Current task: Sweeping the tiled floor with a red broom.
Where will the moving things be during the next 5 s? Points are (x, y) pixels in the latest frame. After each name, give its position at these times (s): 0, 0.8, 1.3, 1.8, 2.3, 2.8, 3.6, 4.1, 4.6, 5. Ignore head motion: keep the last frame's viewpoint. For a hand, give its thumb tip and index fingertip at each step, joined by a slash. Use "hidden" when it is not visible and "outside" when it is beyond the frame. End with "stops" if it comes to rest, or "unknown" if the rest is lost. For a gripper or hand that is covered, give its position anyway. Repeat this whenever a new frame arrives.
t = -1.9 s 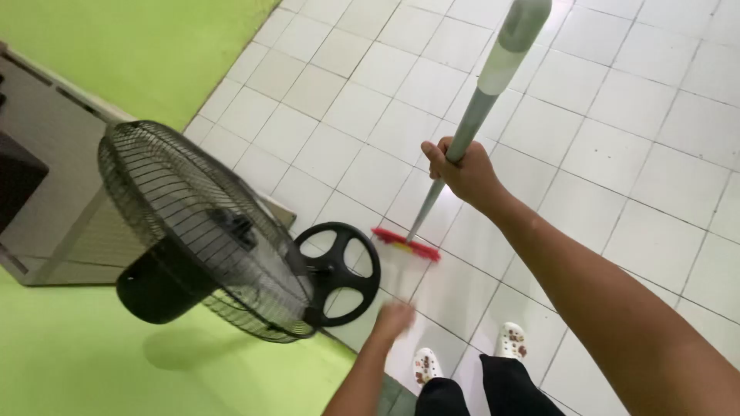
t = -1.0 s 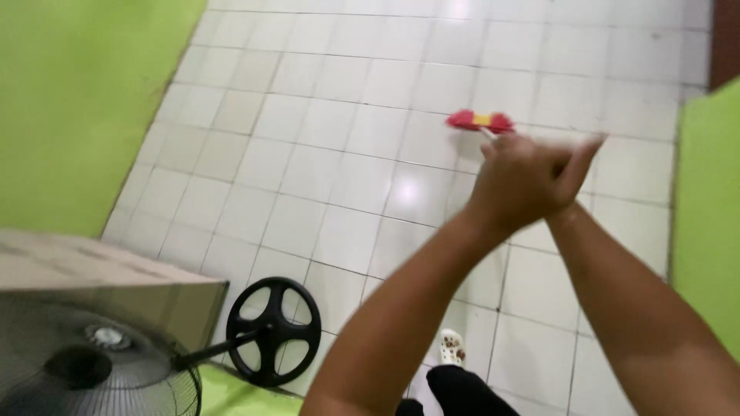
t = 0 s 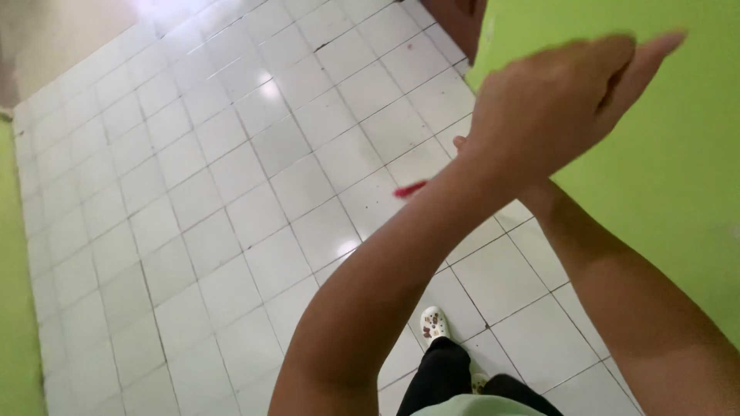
red broom with grey handle: (413, 190) (483, 33) (702, 173) outside outside outside outside (451, 124) (329, 191) (175, 183)
left hand: (679, 53)/(599, 98) (688, 84)/(639, 103) outside outside outside outside outside outside (226, 131)/(255, 148) (131, 247)/(170, 246)
right hand: (467, 171)/(474, 167) (520, 83)/(533, 68) (614, 113)/(628, 127) outside outside outside (376, 88)/(376, 97) (380, 204)/(374, 204) (285, 228)/(289, 233) (231, 259)/(221, 267)

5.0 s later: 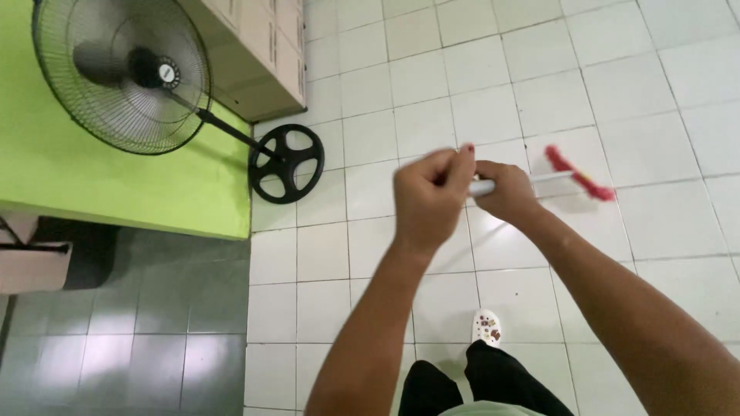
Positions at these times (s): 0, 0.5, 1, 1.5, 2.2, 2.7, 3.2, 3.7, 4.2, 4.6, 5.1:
red broom with grey handle: (577, 173) (295, 171) (412, 1) outside outside outside outside outside outside outside outside
left hand: (470, 151)/(458, 189) (400, 52)/(380, 82) outside outside outside outside outside outside outside outside outside
right hand: (472, 188)/(468, 174) (336, 151)/(346, 163) (370, 61)/(363, 48) (329, 18)/(333, 31) outside outside outside outside outside outside outside

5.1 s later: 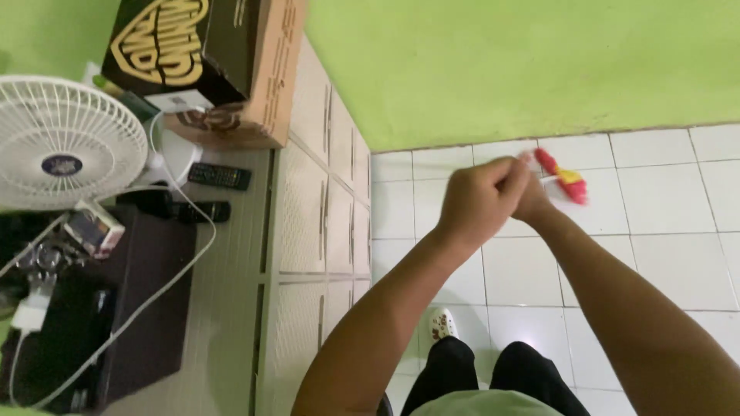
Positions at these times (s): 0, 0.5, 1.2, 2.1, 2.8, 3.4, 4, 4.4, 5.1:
red broom with grey handle: (561, 176) (406, 281) (564, 79) (393, 42) outside outside outside outside outside
left hand: (534, 164)/(524, 183) (516, 55)/(492, 99) outside outside outside outside outside outside outside
right hand: (487, 186)/(491, 186) (410, 169)/(412, 150) (568, 32)/(555, 52) (417, 46)/(422, 58) (726, 48)/(729, 45) outside outside outside outside

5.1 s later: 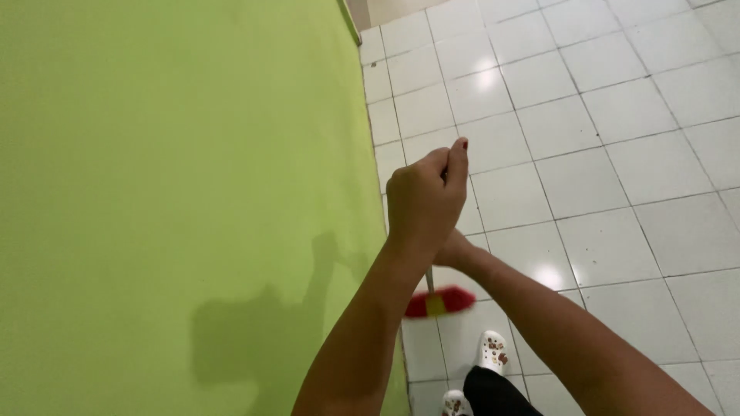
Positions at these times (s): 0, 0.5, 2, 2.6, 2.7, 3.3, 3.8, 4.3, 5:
red broom with grey handle: (435, 302) hidden (390, 138) (619, 174) (684, 191) outside (680, 19) outside outside
left hand: (462, 145)/(449, 189) (461, 71)/(433, 123) (494, 118)/(458, 141) outside/(678, 20) (682, 46)/(636, 79) outside outside outside outside
right hand: (406, 254)/(400, 239) (391, 179)/(395, 173) (405, 130)/(401, 130) (585, 129)/(587, 137) (583, 162)/(584, 166) (556, 21)/(560, 29) (601, 42)/(602, 50) outside outside

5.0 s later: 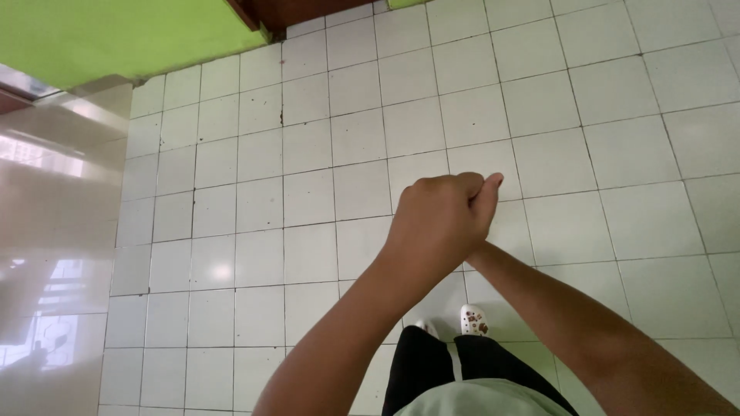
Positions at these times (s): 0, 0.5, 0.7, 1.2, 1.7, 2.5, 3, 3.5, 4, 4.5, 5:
red broom with grey handle: (345, 227) (377, 124) (490, 106) (283, 26) outside outside outside outside outside outside outside
left hand: (497, 180)/(467, 212) outside (403, 20)/(394, 54) outside/(381, 0) outside outside outside outside outside outside outside
right hand: (421, 220)/(420, 224) (407, 116)/(407, 114) (429, 119)/(437, 123) (324, 56)/(321, 52) outside outside outside outside outside outside outside

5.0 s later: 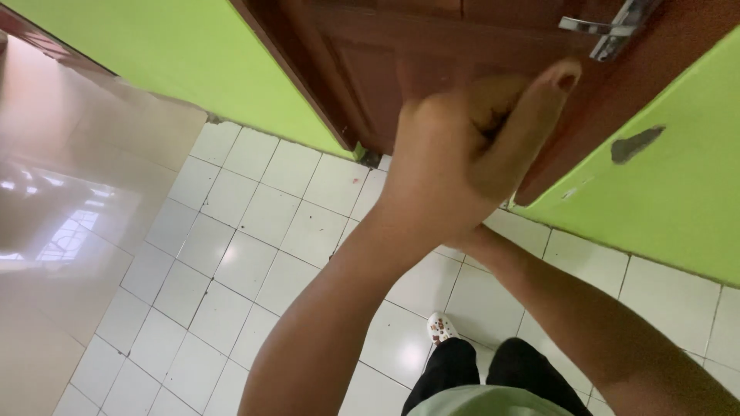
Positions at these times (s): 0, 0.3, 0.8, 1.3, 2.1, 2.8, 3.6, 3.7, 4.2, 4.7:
red broom with grey handle: (609, 277) (501, 233) (312, 134) (419, 122) (295, 92) (271, 149) (248, 278) (258, 290) (312, 358) hidden
left hand: (562, 92)/(536, 133) (470, 105)/(455, 151) (465, 48)/(447, 91) outside/(367, 47) (231, 59)/(253, 81) outside/(116, 3) (249, 295)/(275, 291) (172, 328)/(243, 331) (170, 327)/(218, 340) outside/(58, 248)
right hand: (402, 206)/(407, 203) (444, 195)/(446, 190) (366, 151)/(369, 146) (367, 123)/(363, 113) (290, 152)/(297, 153) (249, 191)/(232, 191) (276, 307)/(302, 304) (285, 345)/(298, 338) (258, 386)/(262, 391) (149, 304)/(166, 298)

